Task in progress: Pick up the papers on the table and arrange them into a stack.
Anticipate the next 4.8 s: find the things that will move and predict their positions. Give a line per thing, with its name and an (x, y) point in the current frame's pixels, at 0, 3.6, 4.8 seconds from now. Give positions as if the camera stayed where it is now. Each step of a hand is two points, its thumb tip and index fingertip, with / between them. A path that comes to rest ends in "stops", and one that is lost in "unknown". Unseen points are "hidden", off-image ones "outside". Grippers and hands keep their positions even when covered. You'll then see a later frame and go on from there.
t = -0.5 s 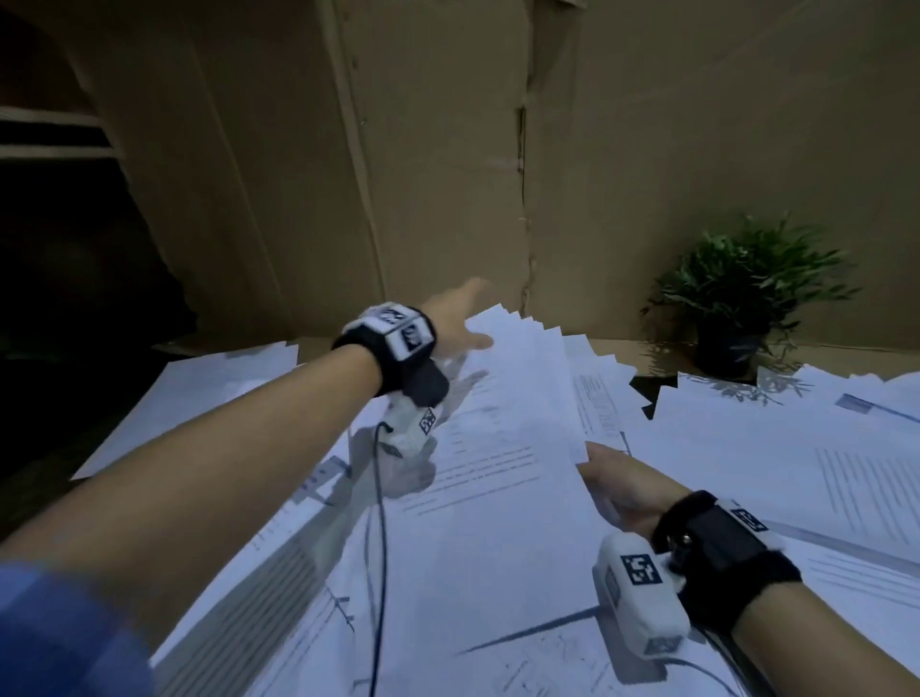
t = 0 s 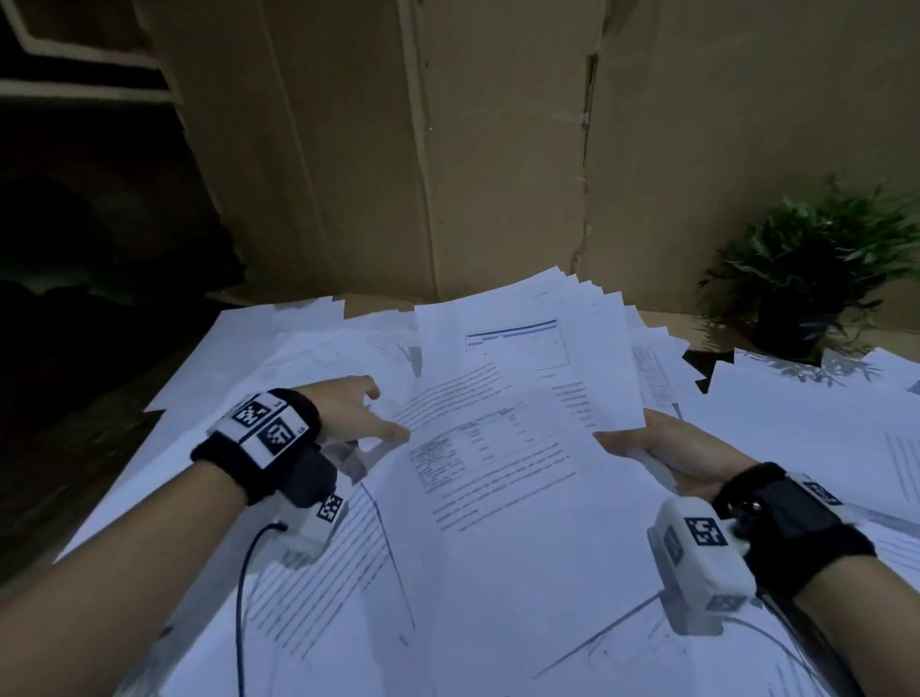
thick stack of printed papers: (510, 453) hidden (541, 435)
few sheets with a printed list: (244, 345) hidden (393, 371)

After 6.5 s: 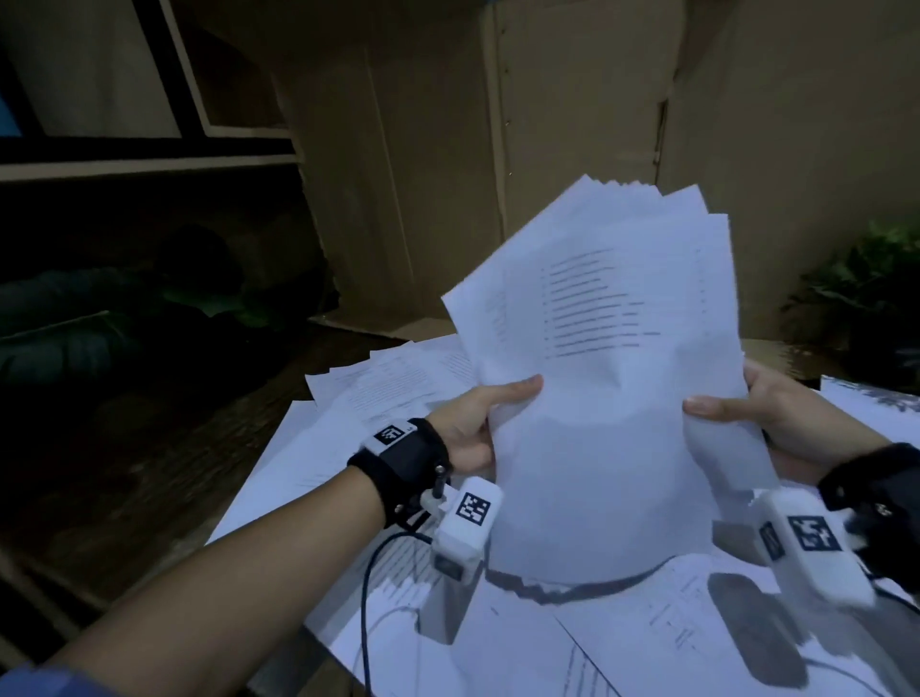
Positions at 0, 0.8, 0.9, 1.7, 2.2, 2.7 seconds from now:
thick stack of printed papers: (611, 381) (594, 331) (584, 318) (590, 238) (566, 281) (552, 249)
left hand: (545, 388)/(560, 390) (517, 323)/(504, 304) (507, 320)/(495, 297) (523, 281)/(500, 260) (570, 298)/(527, 279) (510, 293)/(496, 256)
right hand: (687, 406)/(654, 373) (667, 378)/(656, 348) (671, 370)/(659, 339) (695, 352)/(641, 349) (676, 377)/(637, 362) (660, 388)/(663, 358)

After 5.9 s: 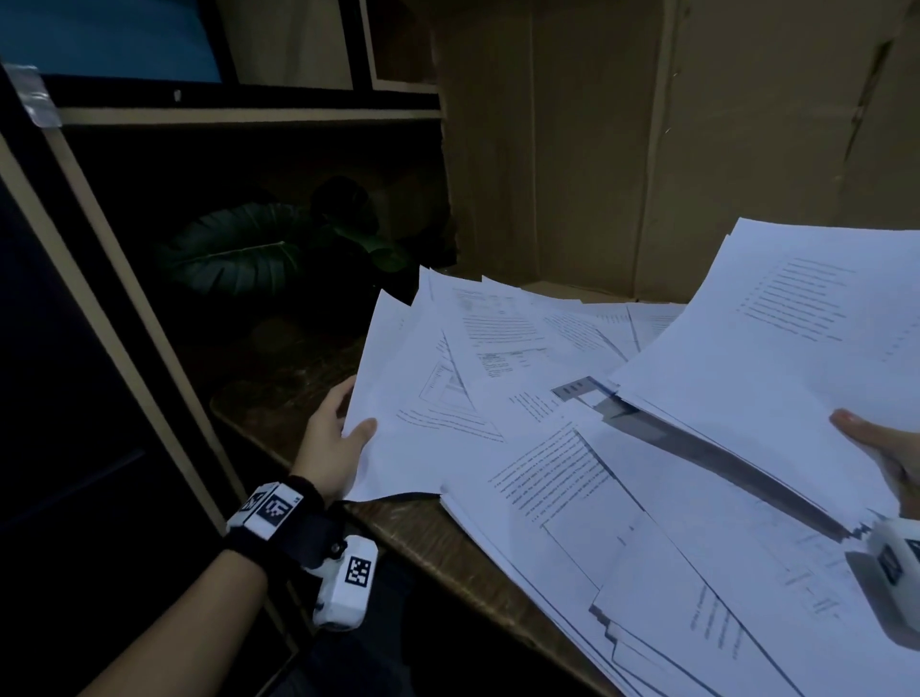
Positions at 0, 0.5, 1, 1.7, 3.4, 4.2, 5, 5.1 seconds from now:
thick stack of printed papers: hidden hidden (782, 370) (804, 363) (816, 391) hidden hidden (742, 443)
sheet with text and a boxed figure: (424, 402) (433, 418) (411, 386) (502, 324) (698, 228) (775, 480) (769, 479) (728, 421)
left hand: (371, 420)/(362, 379) (386, 424)/(375, 405) (341, 377)/(343, 384) (393, 344)/(397, 310) (552, 233)/(543, 240) (623, 422)/(604, 411) (628, 402)/(611, 414) (597, 377)/(587, 385)

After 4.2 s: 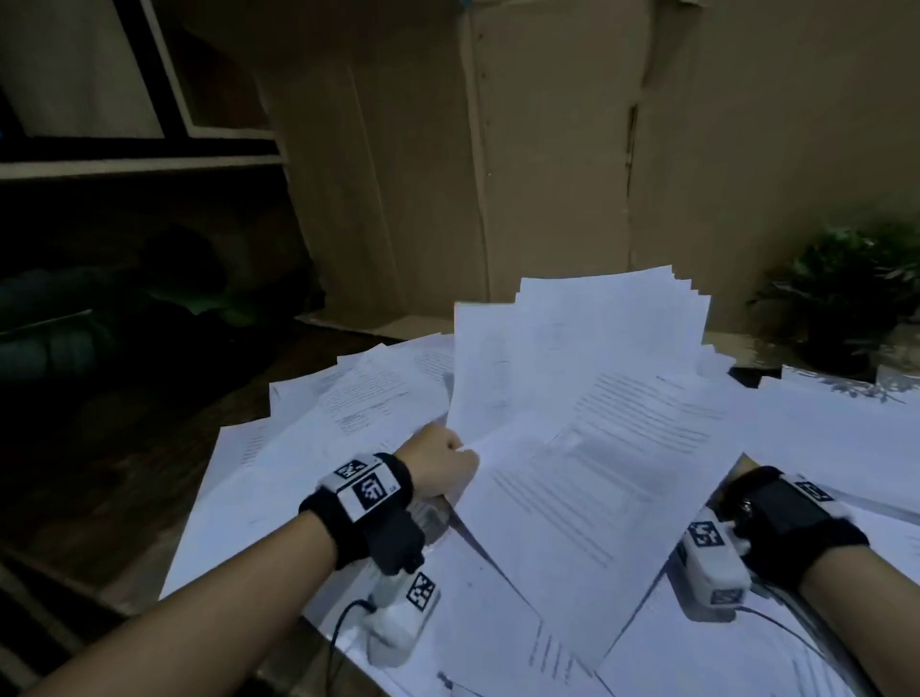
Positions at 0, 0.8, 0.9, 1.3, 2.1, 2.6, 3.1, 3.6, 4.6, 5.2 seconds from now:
thick stack of printed papers: hidden hidden (583, 452) (564, 435) (531, 357) (520, 361) (512, 323) (521, 243) (452, 404) hidden
sheet with text and a boxed figure: (597, 489) (597, 486) (562, 437) (549, 428) hidden hidden hidden hidden hidden hidden
left hand: (471, 458)/(447, 452) (474, 436)/(462, 450) (446, 415)/(437, 425) (462, 435)/(452, 415) (435, 341)/(473, 351) (471, 360)/(460, 323) (450, 361)/(454, 325) (433, 310)/(426, 282) (376, 390)/(379, 362) unknown

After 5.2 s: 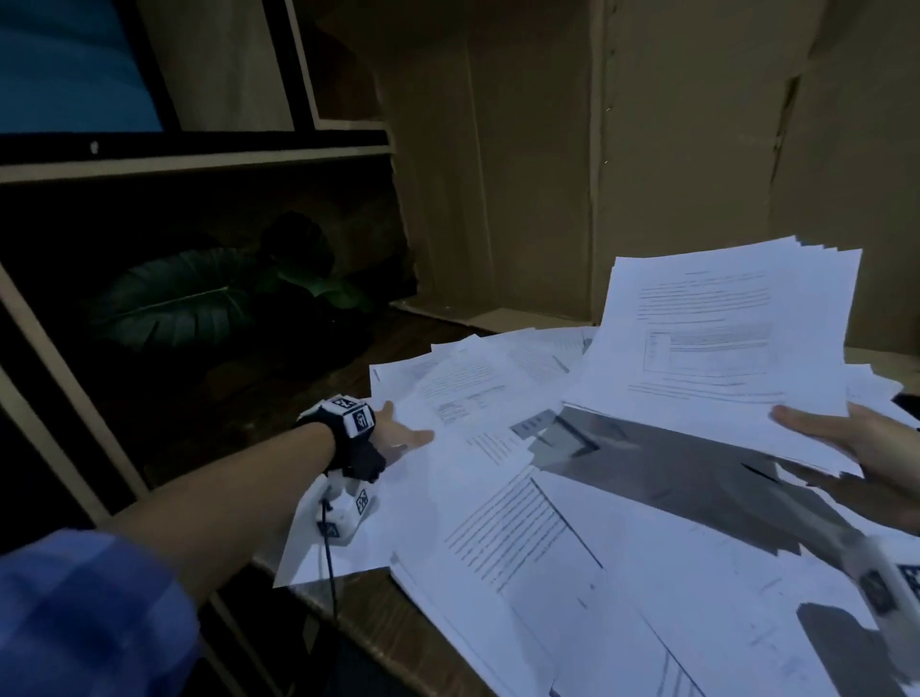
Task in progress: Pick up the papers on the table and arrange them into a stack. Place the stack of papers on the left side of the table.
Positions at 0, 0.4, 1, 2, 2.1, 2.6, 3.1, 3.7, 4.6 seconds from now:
thick stack of printed papers: hidden hidden hidden (378, 373) (375, 379) (384, 402) (337, 443) stops
sheet with a flowchart: (747, 596) (747, 596) (747, 596) (747, 596) (747, 596) (747, 596) (747, 596) (747, 596) (722, 575)

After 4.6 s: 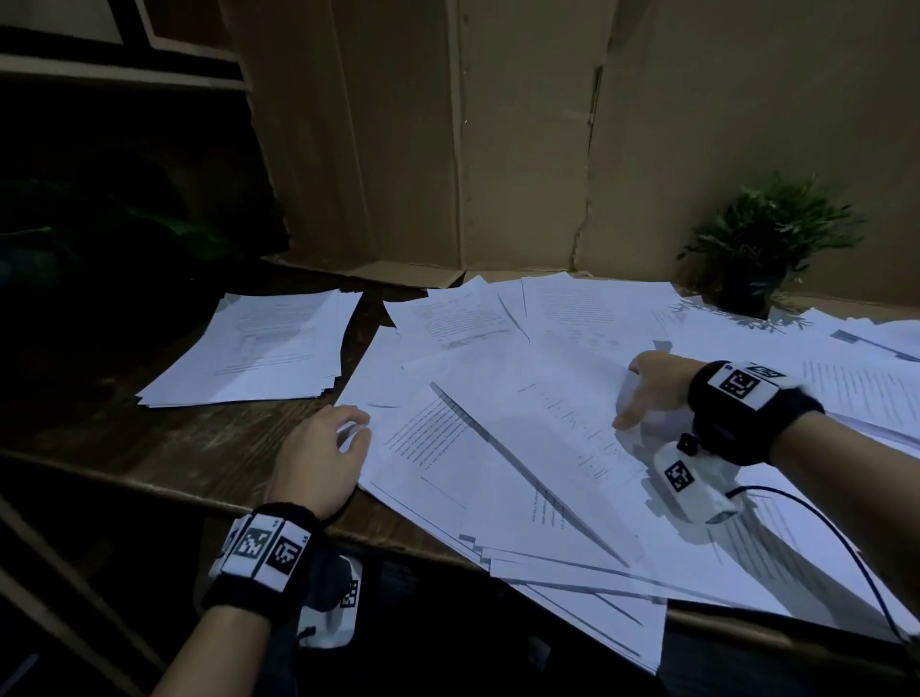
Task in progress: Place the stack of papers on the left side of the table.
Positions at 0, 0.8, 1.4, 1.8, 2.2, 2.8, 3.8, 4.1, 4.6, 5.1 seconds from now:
sheet with a flowchart: (561, 438) (429, 407) (386, 395) (385, 397) (380, 398) (386, 398) (385, 395) (390, 391) (389, 391) (397, 396)
sheets with text and a diagram: hidden (624, 498) (624, 498) (641, 504) (586, 434) (564, 435) (586, 354) (576, 359) (563, 368) (582, 345)
left hand: (363, 426)/(367, 419) (457, 413)/(440, 384) (336, 428)/(339, 403) (334, 434)/(332, 405) (324, 430)/(325, 399) (330, 430)/(333, 401) (330, 430)/(333, 402) (331, 430)/(334, 402) (332, 431)/(336, 401) (343, 433)/(345, 403)
right hand: (616, 424)/(630, 386) (418, 335)/(397, 359) (659, 439)/(648, 415) (633, 445)/(636, 415) (638, 370)/(663, 364) (615, 385)/(618, 376) (667, 340)/(670, 334) (661, 341)/(661, 331) (645, 341)/(644, 335) (676, 280)/(664, 283)

